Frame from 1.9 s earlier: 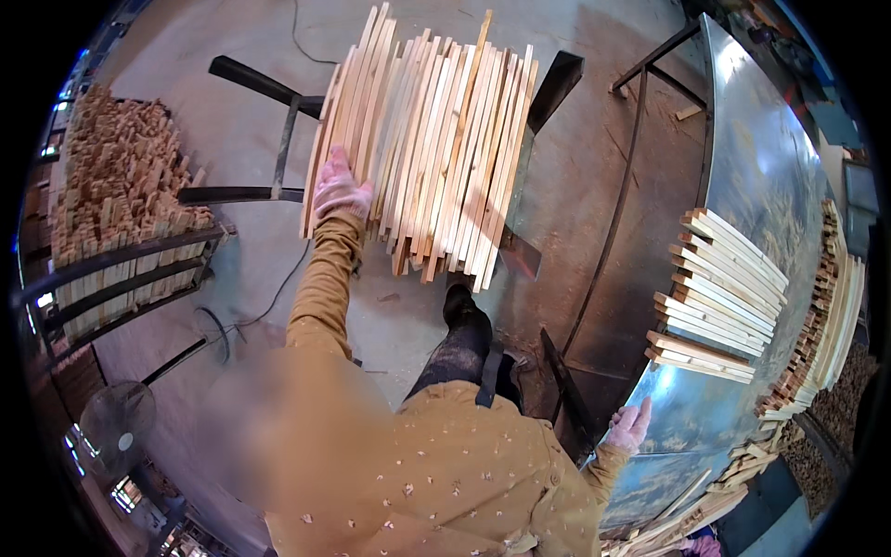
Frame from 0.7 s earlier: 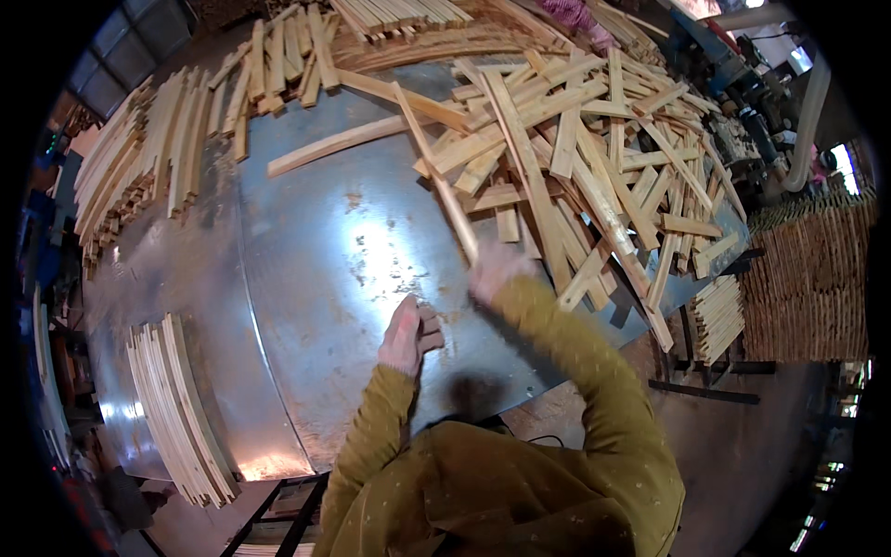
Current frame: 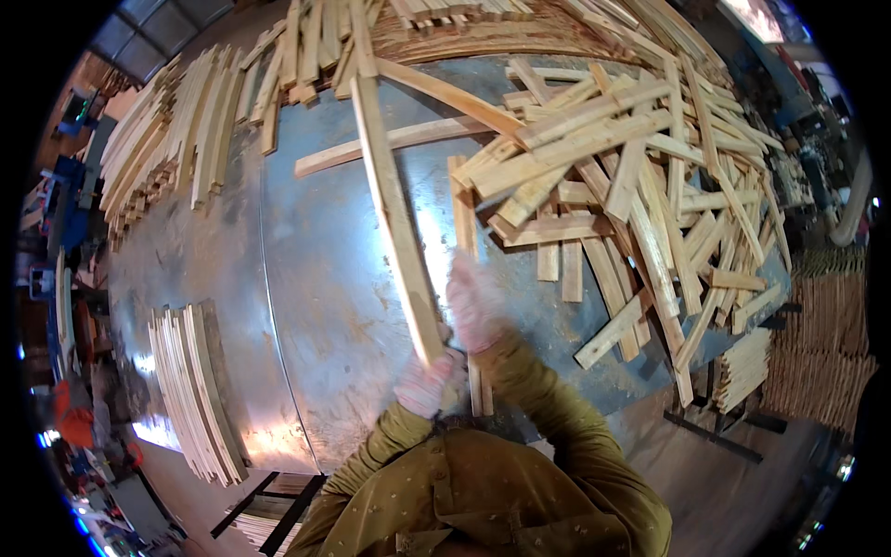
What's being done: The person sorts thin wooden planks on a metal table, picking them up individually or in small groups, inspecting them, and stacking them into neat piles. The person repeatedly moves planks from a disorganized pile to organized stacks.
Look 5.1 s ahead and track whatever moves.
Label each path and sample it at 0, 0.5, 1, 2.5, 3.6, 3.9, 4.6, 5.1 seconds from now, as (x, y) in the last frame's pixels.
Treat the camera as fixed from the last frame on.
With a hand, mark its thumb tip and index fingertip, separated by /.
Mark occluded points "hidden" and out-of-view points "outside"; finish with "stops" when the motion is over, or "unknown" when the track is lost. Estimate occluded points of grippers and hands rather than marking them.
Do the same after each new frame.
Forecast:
tan wooden plank: (448, 95) (442, 101) (399, 249) (422, 290) (382, 296) (406, 320) (255, 359) (252, 397)
long pinkish wooden plank: (394, 141) (394, 141) (394, 141) (205, 206) hidden hidden hidden hidden
light wooden plank: (468, 278) (467, 279) (460, 272) (420, 275) (430, 261) (437, 286) (434, 287) (403, 343)
left hand: (457, 358)/(450, 340) (389, 175)/(387, 174) (356, 264)/(411, 245) (232, 296)/(229, 296) (376, 364)/(403, 360) (411, 387)/(420, 384) (278, 416)/(264, 417) (411, 383)/(428, 370)
right hand: (442, 292)/(455, 256) (495, 118)/(509, 88) (424, 280)/(439, 278) (415, 352)/(415, 333) (448, 331)/(465, 315) (401, 361)/(407, 338) (443, 333)/(455, 310) (517, 289)/(528, 264)

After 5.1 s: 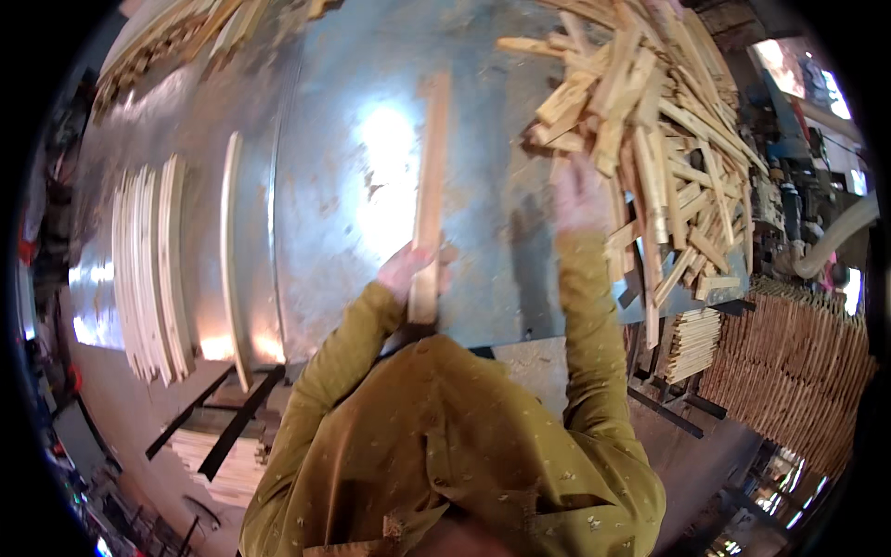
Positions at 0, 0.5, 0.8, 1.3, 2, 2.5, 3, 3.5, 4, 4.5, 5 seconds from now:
light wooden plank: (432, 195) (555, 29) (512, 83) (362, 180) (332, 221) (290, 231) (291, 225) (289, 218) (289, 216) stops
bunch of thin wooden planks: hidden (589, 81) (532, 95) (380, 163) (345, 213) (305, 225) (305, 222) (306, 216) (314, 209) (314, 211) (310, 192)
pale wooden plank: hidden hidden hidden (424, 168) (424, 168) (336, 213) (313, 220) (314, 211) hidden hidden hidden
knotty wooden plank: hidden hidden hidden (449, 171) (449, 171) (449, 171) (403, 123) (349, 68) (329, 206) (319, 209) hidden
pale wooden plank: hidden hidden (518, 113) (518, 113) (518, 113) (518, 113) (518, 113) (379, 77) (357, 191) (336, 192) hidden
yellowish knotty wooden plank: hidden hidden hidden (463, 150) (463, 150) (463, 150) (463, 150) (463, 150) (463, 150) (424, 168) (334, 183)
left hand: (422, 246)/(433, 244) (537, 76)/(519, 70) (510, 139)/(490, 125) (400, 236)/(397, 229) (364, 265)/(370, 251) (340, 273)/(298, 273) (351, 278)/(295, 269) (351, 275)/(297, 268) (355, 280)/(293, 270) (360, 279)/(298, 261) (365, 260)/(309, 248)
right hand: (552, 168)/(561, 154) (594, 90)/(639, 101) (531, 135)/(572, 113) (435, 244)/(430, 205) (394, 268)/(397, 247) (383, 302)/(380, 273) (496, 156)/(491, 133) (421, 113)/(432, 78) (342, 240)/(362, 221) (405, 214)/(426, 181) (391, 245)/(390, 239)

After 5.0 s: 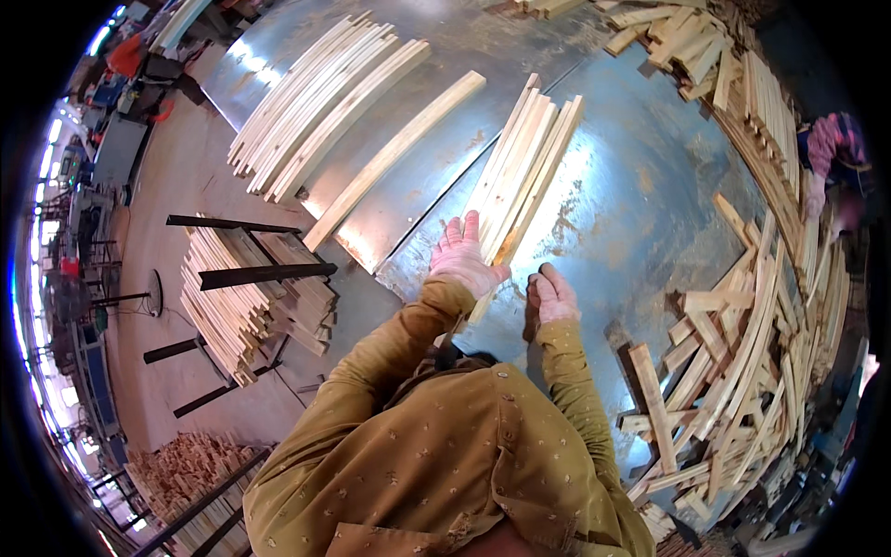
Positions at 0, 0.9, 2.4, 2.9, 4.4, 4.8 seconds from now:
tan wooden plank: (390, 156) (398, 153) (398, 179) (419, 204) hidden hidden
bunch of thin wooden planks: (518, 178) (482, 187) (478, 185) (483, 184) (517, 192) (517, 192)
yellowish knotty wooden plank: (536, 188) (457, 181) hidden hidden hidden hidden
wide tan wooden plank: hidden hidden hidden (449, 205) (495, 167) (531, 192)
knotty wooden plank: hidden hidden hidden (467, 198) (533, 171) (596, 185)
left hand: (513, 266)/(476, 216) (384, 197)/(361, 181) (407, 211)/(403, 204) (429, 224)/(418, 209) (498, 241)/(524, 229) (519, 248)/(549, 242)
right hand: (539, 273)/(536, 266) (471, 236)/(516, 211) (437, 255)/(473, 215) (439, 262)/(479, 218) (503, 287)/(531, 263) (559, 264)/(558, 249)

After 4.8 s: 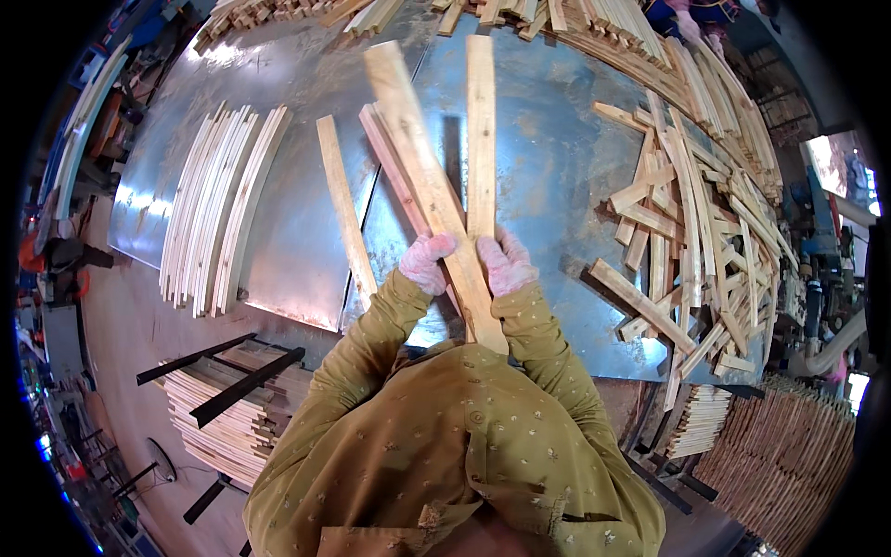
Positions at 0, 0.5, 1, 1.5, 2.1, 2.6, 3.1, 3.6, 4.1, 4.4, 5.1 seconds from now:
bunch of thin wooden planks: (404, 181) (404, 181) (404, 181) (404, 181) (397, 216) (372, 209) (240, 230) (251, 228) (234, 195) stops
wide tan wooden plank: (432, 188) (336, 189) (205, 309) (312, 259) (364, 242) (329, 244) (167, 363) (221, 484) (236, 467) (235, 461) hidden
knotty wooden plank: (482, 153) (519, 191) (528, 202) (439, 176) hidden hidden hidden hidden hidden hidden hidden
tan wooden plank: (345, 209) (345, 209) (345, 209) (345, 209) (360, 241) (289, 252) (139, 363) (199, 475) (216, 469) hidden hidden
left hand: (445, 239)/(468, 221) (331, 188)/(332, 166) (207, 303)/(214, 280) (327, 280)/(313, 274) (371, 243)/(375, 236) (336, 278)/(341, 267) (186, 385)/(182, 372) (214, 470)/(216, 476) (247, 472)/(242, 480) (247, 441)/(247, 448) (305, 399)/(301, 390)
right hand: (485, 234)/(479, 223) (535, 187)/(531, 178) (532, 198)/(534, 182) (452, 204)/(486, 164) (399, 245)/(429, 218) (394, 264)/(442, 210) (252, 248)/(290, 209) (259, 244)/(289, 222) (270, 200)/(287, 198) (282, 247)/(292, 227) (561, 325)/(575, 308)

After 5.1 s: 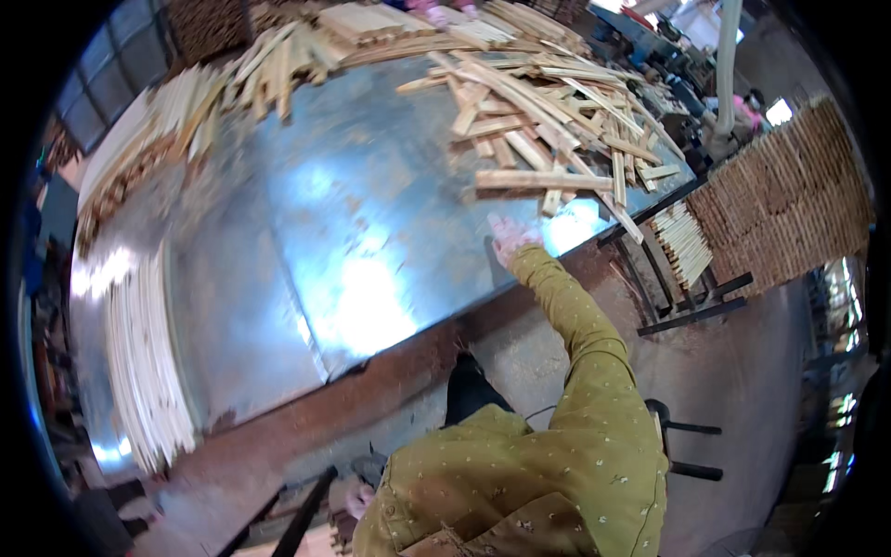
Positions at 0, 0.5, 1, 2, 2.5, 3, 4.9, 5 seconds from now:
brownish wooden plank: (543, 181) (444, 179) (453, 171) (420, 194) (444, 151) stops
light wooden plank: hidden hidden (470, 166) (401, 224) (457, 167) stops
bunch of long wooden planks: hidden (530, 96) (530, 96) (530, 91) (459, 99) (334, 49) hidden hidden
pale wooden plank: hidden hidden hidden hidden (514, 91) (512, 112) (442, 185) (438, 189)
left hand: (352, 486)/(344, 483) (468, 214)/(458, 207) (475, 200)/(482, 205) (416, 232)/(376, 241) (514, 154)/(494, 150) (341, 140)/(296, 134) (455, 206)/(450, 210) (452, 207)/(442, 213)
right hand: (488, 240)/(487, 219) (452, 163)/(459, 152) (514, 212)/(508, 198) (553, 129)/(553, 111) (507, 142)/(494, 133) (509, 122)/(529, 118) (542, 154)/(567, 139) (542, 156)/(567, 141)

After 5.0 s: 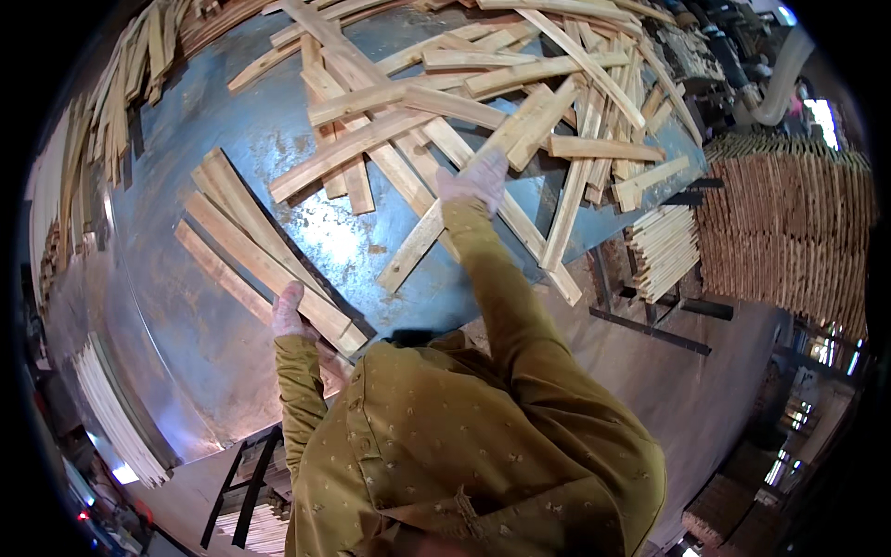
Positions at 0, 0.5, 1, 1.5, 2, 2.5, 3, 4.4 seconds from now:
brownish wooden plank: (248, 295) (248, 295) (248, 295) (241, 327) (215, 341) (227, 348) stops
light wooden plank: (267, 237) (267, 237) (267, 237) (267, 237) (267, 237) (281, 258) (260, 272) hidden
pale wooden plank: (273, 273) (258, 235) (234, 291) (233, 308) (207, 340) (222, 354) stops
pale wooden plank: (466, 192) (464, 153) (291, 132) (246, 330) (219, 330) (232, 342) stops
whitish wooden plank: hidden hidden (274, 84) (271, 194) (271, 194) (271, 194) (271, 194) (199, 174)
left hand: (297, 286)/(297, 276) (313, 294)/(267, 289) (268, 323)/(254, 318) (297, 358)/(278, 351) (262, 374)/(236, 378) (297, 340)/(309, 323) (315, 334)/(313, 318) (139, 257)/(131, 243)
right hand: (447, 174)/(497, 149) (491, 210)/(511, 171) (315, 148)/(328, 103) (256, 323)/(259, 290) (247, 350)/(245, 317) (293, 283)/(289, 263) (309, 258)/(315, 216) (330, 201)/(309, 141)

